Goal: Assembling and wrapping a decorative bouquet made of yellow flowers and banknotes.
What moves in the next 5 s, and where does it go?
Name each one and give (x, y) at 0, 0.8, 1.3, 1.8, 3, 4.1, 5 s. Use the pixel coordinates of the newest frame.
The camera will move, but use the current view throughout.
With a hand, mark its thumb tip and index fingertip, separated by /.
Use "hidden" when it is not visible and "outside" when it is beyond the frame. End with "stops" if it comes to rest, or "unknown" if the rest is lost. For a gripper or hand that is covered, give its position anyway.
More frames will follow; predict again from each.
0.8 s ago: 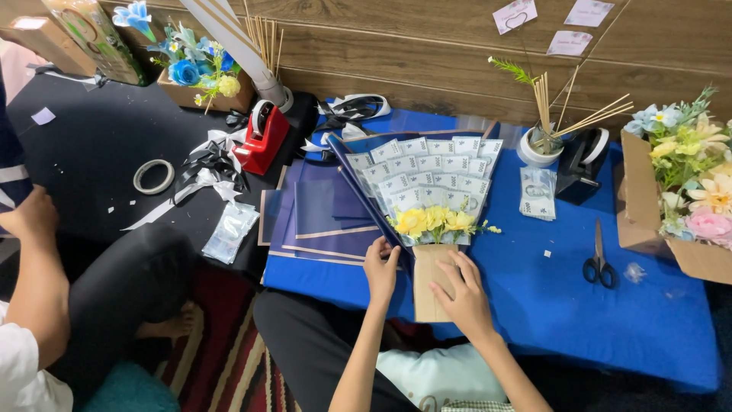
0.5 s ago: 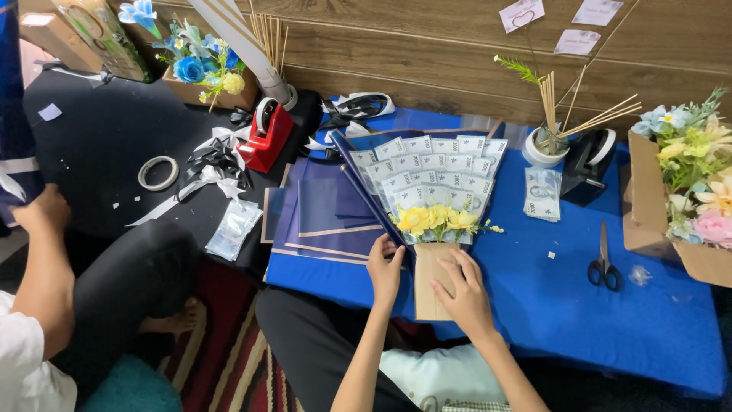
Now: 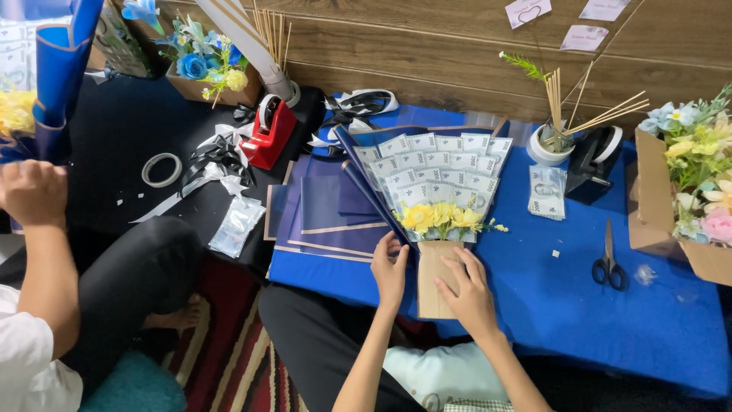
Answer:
left hand: (406, 246)/(394, 233) (412, 250)/(402, 237) (428, 255)/(407, 239) (425, 257)/(407, 240) (411, 254)/(403, 239) (425, 260)/(414, 247) (421, 260)/(412, 247)
right hand: (436, 278)/(442, 259) (435, 279)/(442, 260) (435, 278)/(441, 259) (432, 279)/(440, 260) (442, 290)/(446, 268) (441, 289)/(444, 266) (482, 273)/(482, 255)

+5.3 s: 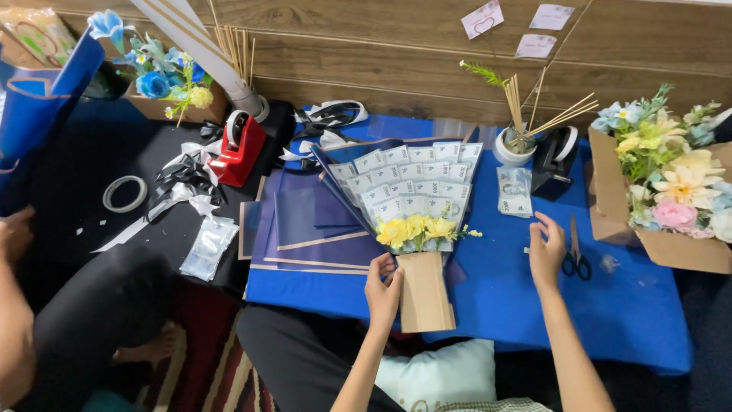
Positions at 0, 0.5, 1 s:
right hand: (533, 224)/(536, 212) (571, 173)/(566, 172) (562, 162)/(564, 163)

